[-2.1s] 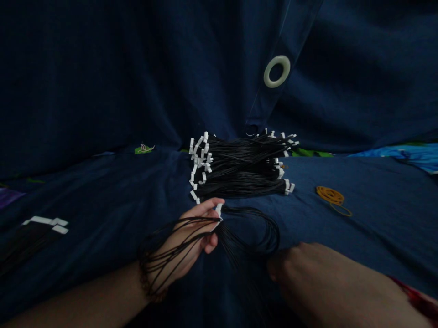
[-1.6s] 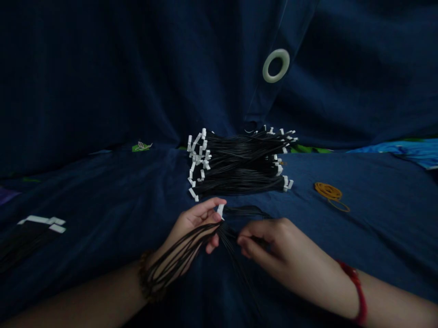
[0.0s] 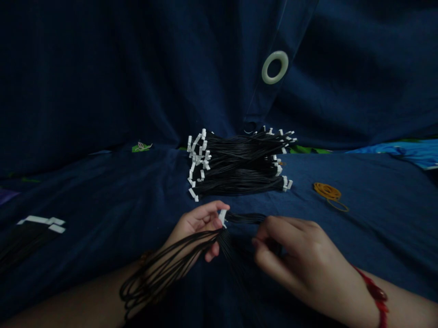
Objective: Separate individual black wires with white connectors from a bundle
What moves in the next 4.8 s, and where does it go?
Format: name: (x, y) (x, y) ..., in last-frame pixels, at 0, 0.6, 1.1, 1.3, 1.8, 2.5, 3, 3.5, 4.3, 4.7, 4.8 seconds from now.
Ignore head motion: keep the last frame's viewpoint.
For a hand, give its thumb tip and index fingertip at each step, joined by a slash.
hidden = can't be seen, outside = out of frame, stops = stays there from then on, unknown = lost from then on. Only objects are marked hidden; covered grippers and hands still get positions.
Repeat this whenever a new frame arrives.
looped bunch of black wires with white connectors: (222, 233) (228, 237) (219, 221) (220, 225) (219, 224) (222, 227) (221, 226) (221, 229) (223, 233) (228, 236) (228, 236)
left hand: (225, 226)/(228, 207) (236, 230)/(238, 219) (221, 218)/(221, 200) (223, 219)/(224, 202) (223, 221)/(226, 203) (226, 215)/(228, 205) (227, 219)/(228, 204) (225, 225)/(225, 205) (227, 221)/(230, 209) (235, 227)/(236, 216) (234, 227)/(236, 216)
right hand: (260, 242)/(260, 251) (248, 239)/(245, 244) (278, 278)/(281, 299) (240, 251)/(240, 271) (246, 243)/(240, 255) (243, 240)/(239, 250) (325, 155)/(301, 164) (264, 243)/(257, 249) (260, 238)/(255, 243) (250, 238)/(248, 247) (249, 239)/(246, 246)

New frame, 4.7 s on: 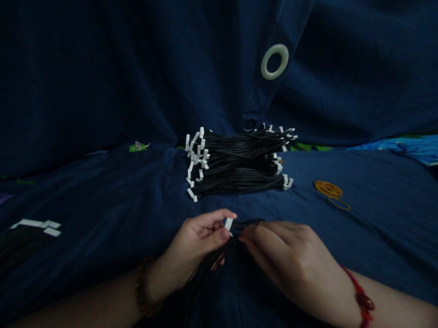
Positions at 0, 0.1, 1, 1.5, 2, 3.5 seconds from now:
looped bunch of black wires with white connectors: (227, 238) (227, 238) (220, 228) (221, 229) (220, 227) (227, 236)
left hand: (235, 229)/(236, 217) (234, 229)/(236, 217) (223, 215)/(225, 204) (227, 225)/(227, 206) (223, 224)/(225, 204) (231, 228)/(233, 215)
right hand: (250, 240)/(248, 249) (249, 241)/(246, 248) (239, 249)/(244, 271) (263, 233)/(254, 245) (310, 170)/(278, 183) (254, 240)/(247, 245)

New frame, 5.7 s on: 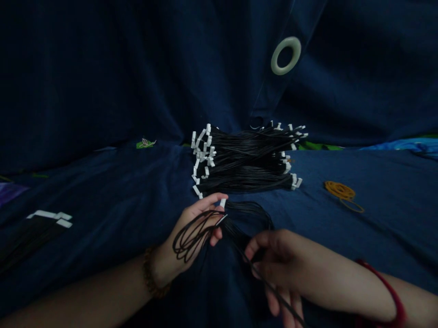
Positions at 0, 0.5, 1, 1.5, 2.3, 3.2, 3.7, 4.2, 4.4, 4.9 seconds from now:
looped bunch of black wires with white connectors: (223, 219) (224, 217) (224, 218) (224, 218) (227, 230) (233, 233) (228, 224) (224, 218) stops
left hand: (226, 214)/(227, 197) (227, 214)/(227, 198) (229, 216)/(230, 199) (227, 216)/(227, 199) (230, 217)/(233, 206) (237, 223)/(239, 212) (234, 218)/(235, 206) unknown
right hand: (255, 268)/(245, 266) (254, 285)/(248, 292) (238, 240)/(238, 259) (299, 190)/(289, 195) (265, 243)/(270, 259) (259, 244)/(256, 251) (268, 250)/(265, 259) (256, 245)/(255, 263) (269, 232)/(258, 233) (337, 159)/(331, 161)

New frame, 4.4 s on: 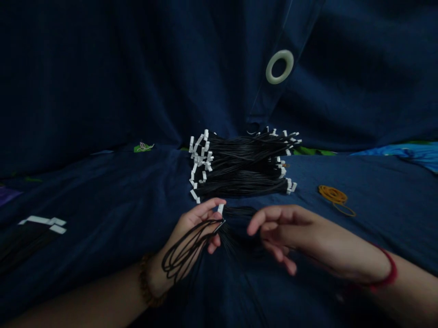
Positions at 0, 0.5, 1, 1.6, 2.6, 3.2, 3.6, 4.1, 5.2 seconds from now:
looped bunch of black wires with white connectors: (221, 224) (222, 225) (227, 238) (228, 238) (231, 239) (220, 225) (219, 223) (219, 223) (223, 236)
left hand: (224, 220)/(224, 203) (225, 223)/(225, 206) (230, 229)/(232, 216) (230, 231)/(233, 218) (237, 231)/(237, 219) (224, 219)/(223, 202) (224, 215)/(224, 201) (224, 215)/(224, 201) (226, 224)/(229, 210)
right hand: (265, 237)/(254, 238) (325, 167)/(320, 169) (264, 251)/(259, 259) (263, 248)/(259, 258) (260, 240)/(255, 246) (246, 265)/(243, 285) (246, 268)/(241, 283) (243, 273)/(241, 267) (271, 257)/(267, 267)

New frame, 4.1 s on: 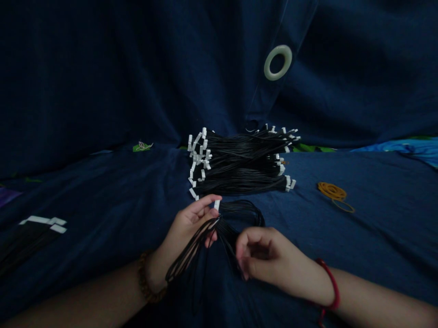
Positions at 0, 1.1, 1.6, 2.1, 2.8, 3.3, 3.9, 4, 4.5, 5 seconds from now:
looped bunch of black wires with white connectors: (217, 220) (221, 233) (224, 239) (228, 241) (219, 221) (218, 221) (220, 223) (220, 226) (226, 239) (227, 240)
left hand: (222, 213)/(222, 199) (223, 222)/(228, 208) (226, 226)/(230, 213) (232, 231)/(235, 218) (219, 218)/(219, 199) (221, 217)/(222, 200) (224, 219)/(224, 202) (225, 221)/(225, 205) (229, 231)/(232, 217) (228, 231)/(232, 219)
right hand: (241, 270)/(240, 263) (268, 253)/(264, 263) (263, 256)/(255, 256) (267, 258)/(254, 257) (272, 264)/(278, 278) (260, 239)/(252, 249) (341, 151)/(318, 161) (308, 187)/(302, 199) (261, 246)/(264, 263) (261, 248)/(260, 262)

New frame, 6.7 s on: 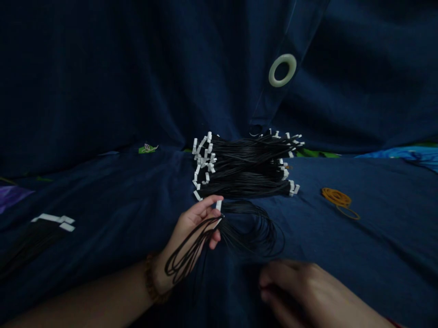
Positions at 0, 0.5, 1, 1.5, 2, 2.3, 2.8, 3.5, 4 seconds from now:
looped bunch of black wires with white connectors: (220, 220) (222, 222) (224, 228) (233, 250) (236, 252) (237, 254) (241, 257) (217, 217) (216, 216)
left hand: (223, 213)/(223, 199) (226, 219)/(224, 201) (230, 217)/(228, 204) (235, 236)/(237, 222) (239, 240)/(240, 225) (239, 246)/(241, 231) (245, 251)/(247, 238) (221, 213)/(218, 196) (220, 212)/(217, 196)

